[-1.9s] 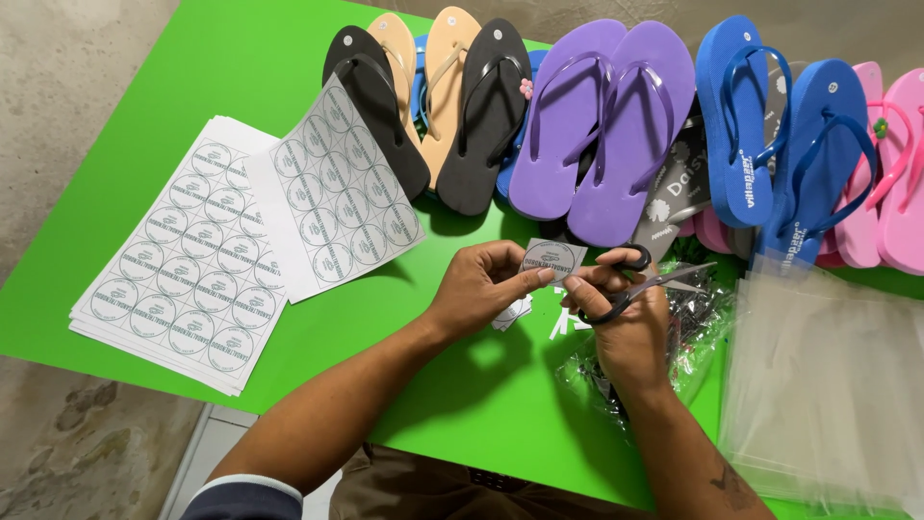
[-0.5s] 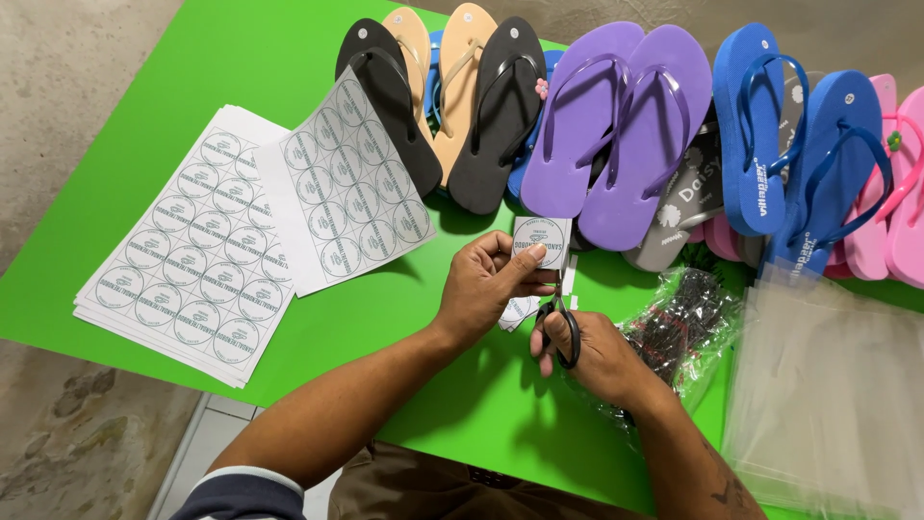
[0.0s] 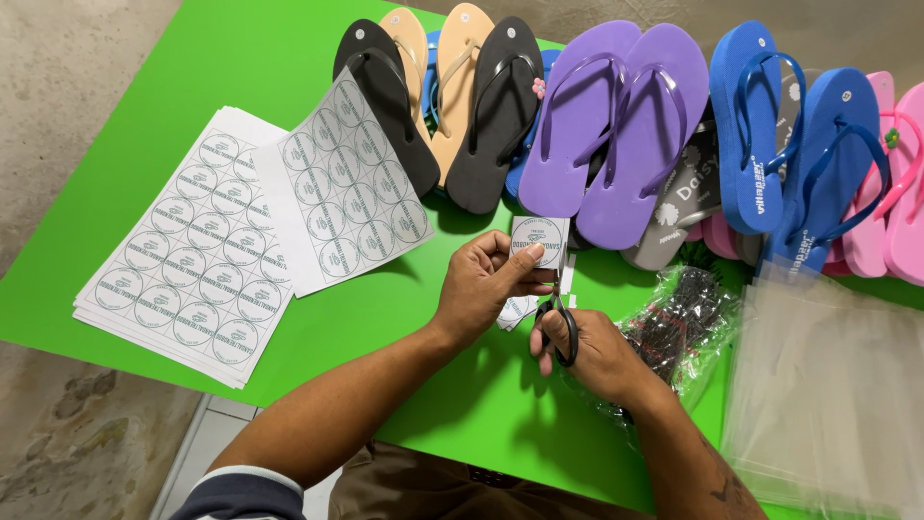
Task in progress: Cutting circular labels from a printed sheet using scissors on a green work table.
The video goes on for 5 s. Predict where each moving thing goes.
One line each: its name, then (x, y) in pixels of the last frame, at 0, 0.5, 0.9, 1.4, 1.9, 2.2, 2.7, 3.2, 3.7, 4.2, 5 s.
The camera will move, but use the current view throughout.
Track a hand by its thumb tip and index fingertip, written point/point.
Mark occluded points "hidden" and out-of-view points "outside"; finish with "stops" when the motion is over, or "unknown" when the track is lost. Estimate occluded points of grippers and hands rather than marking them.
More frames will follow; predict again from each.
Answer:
small square paper label: (540, 243) (538, 242) (537, 241) (537, 240) (537, 240) (536, 240) (531, 241) (522, 248) stops
right hand: (545, 305)/(535, 356) (542, 304)/(535, 357) (542, 304)/(535, 359) (538, 307)/(534, 360) (536, 306)/(537, 361) (536, 307)/(538, 362) (532, 310)/(538, 363) stops

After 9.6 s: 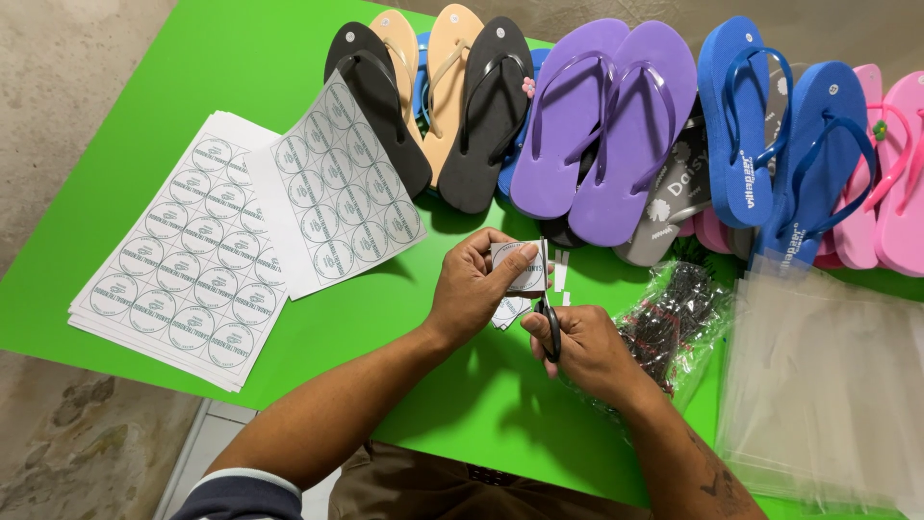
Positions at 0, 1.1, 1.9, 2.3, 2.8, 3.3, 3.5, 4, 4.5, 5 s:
black-handled scissors: (546, 300) (584, 278) (657, 274) (646, 278) (584, 281) (564, 284) (563, 283) (564, 284) (579, 284) (576, 278)
small square paper label: (517, 266) (525, 271) (570, 278) (560, 271) (506, 299) (503, 297) (507, 300) (511, 303) (526, 297) (515, 291)
left hand: (535, 249)/(528, 256) (542, 256)/(537, 258) (561, 282)/(551, 279) (548, 254)/(535, 238) (509, 281)/(495, 280) (503, 320)/(485, 282) (509, 327)/(487, 282) (510, 332)/(498, 285) (530, 319)/(533, 275) (518, 307)/(502, 245)
right hand: (523, 309)/(536, 359) (563, 272)/(547, 323) (594, 262)/(628, 257) (583, 269)/(617, 260) (546, 290)/(577, 269) (528, 303)/(553, 285) (528, 305)/(551, 287) (527, 306)/(549, 287) (538, 300)/(567, 278) (542, 293)/(577, 274)

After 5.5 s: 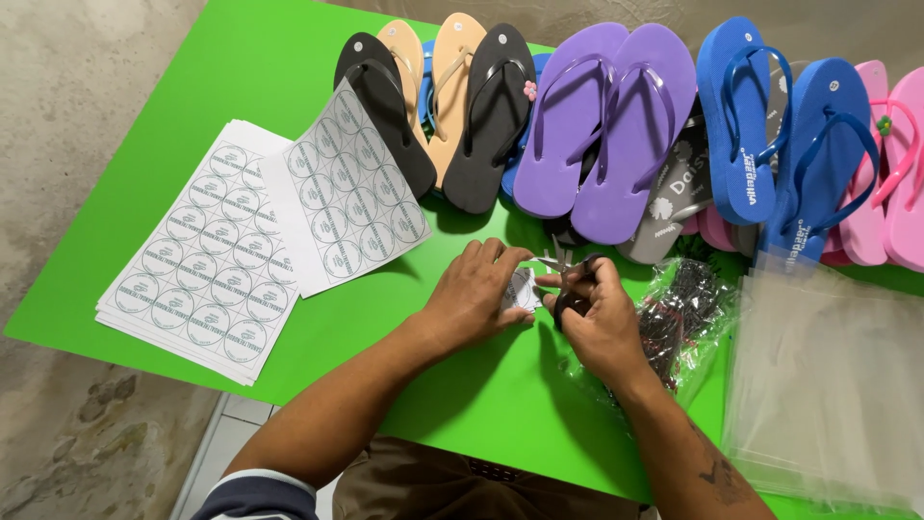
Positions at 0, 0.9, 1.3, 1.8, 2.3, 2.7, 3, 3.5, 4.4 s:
black-handled scissors: (567, 276) (586, 267) (580, 264) (642, 262) (691, 250) (672, 250) (670, 247) (679, 245) (696, 246)
small square paper label: (520, 289) (502, 272) (495, 265) (495, 265) (495, 265) (495, 265) (495, 265) (495, 265) hidden
partly cut printed label sheet: (344, 194) (344, 194) (314, 196) (515, 198) (614, 152) (593, 170) (591, 166) (588, 170) (586, 141)
small pile of cut labels: (520, 296) (502, 283) (492, 276) stops
left hand: (525, 318)/(527, 255) (510, 266)/(513, 241) (377, 213)/(367, 153) (562, 293)/(572, 293) (568, 295)/(576, 267) (597, 351)/(549, 337) (599, 348)/(544, 336) (604, 348)/(550, 337) (551, 233)/(558, 260)
right hand: (541, 299)/(568, 279) (570, 294)/(593, 276) (560, 288)/(584, 271) (590, 256)/(618, 254) (633, 247)/(672, 250) (629, 241)/(667, 243) (631, 239)/(668, 240) (636, 241)/(673, 243) (641, 232)/(680, 226)

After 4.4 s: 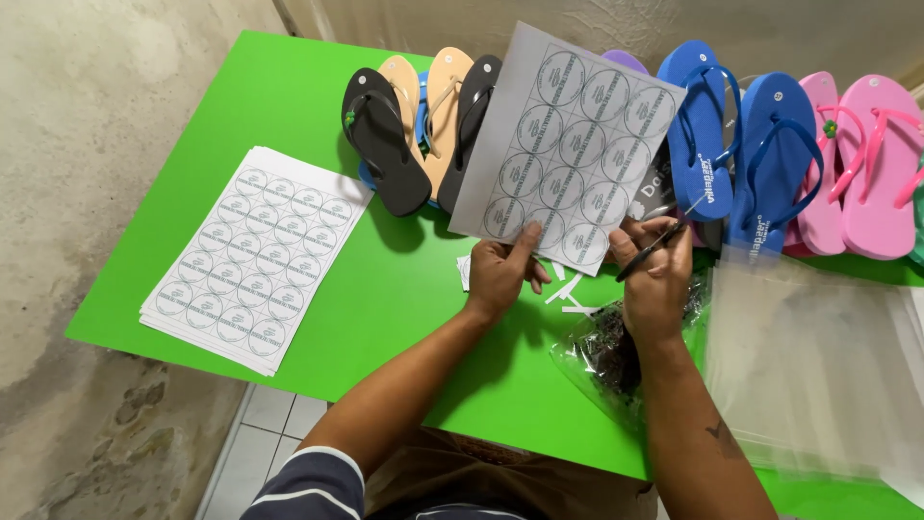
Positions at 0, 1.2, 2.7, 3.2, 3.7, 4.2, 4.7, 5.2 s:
black-handled scissors: (661, 240) (672, 262) (641, 239) (642, 240) (564, 282) stops
partly cut printed label sheet: (566, 152) (573, 177) (550, 178) (523, 155) (508, 134) (535, 142) (539, 144) (543, 146)
left hand: (536, 231)/(543, 256) (561, 232)/(559, 243) (550, 231)/(547, 240) (535, 229)/(543, 238) (534, 208)/(530, 203) (544, 213)/(545, 197) (539, 215)/(534, 191) (539, 215)/(534, 193)
right hand: (613, 229)/(648, 223) (619, 240)/(651, 240) (610, 242)/(649, 238) (623, 237)/(608, 249) (548, 282)/(543, 318) stops

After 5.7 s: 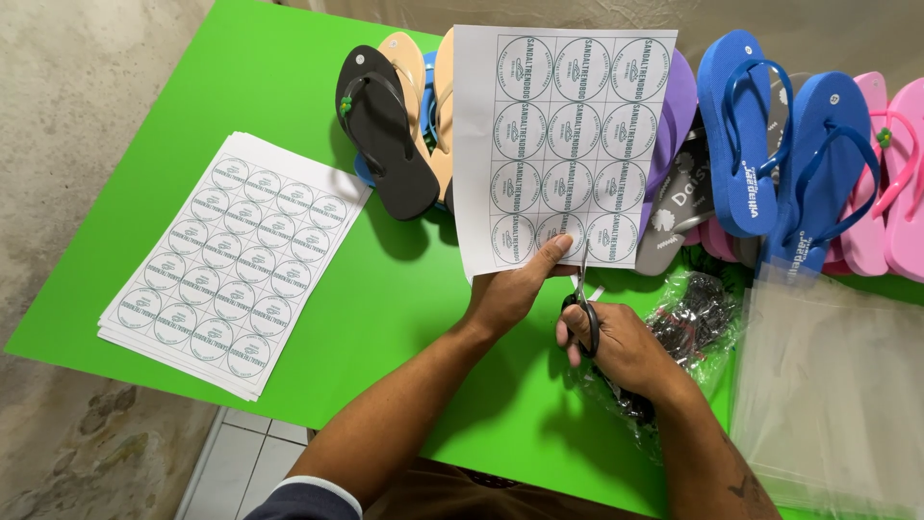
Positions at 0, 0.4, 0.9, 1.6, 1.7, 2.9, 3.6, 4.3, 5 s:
left hand: (566, 233)/(560, 208) (569, 231)/(564, 206) (569, 231)/(564, 207) (565, 232)/(560, 206) (565, 232)/(560, 209) (568, 230)/(566, 212) (566, 232)/(566, 211) (566, 237)/(565, 219) (575, 235)/(575, 221)

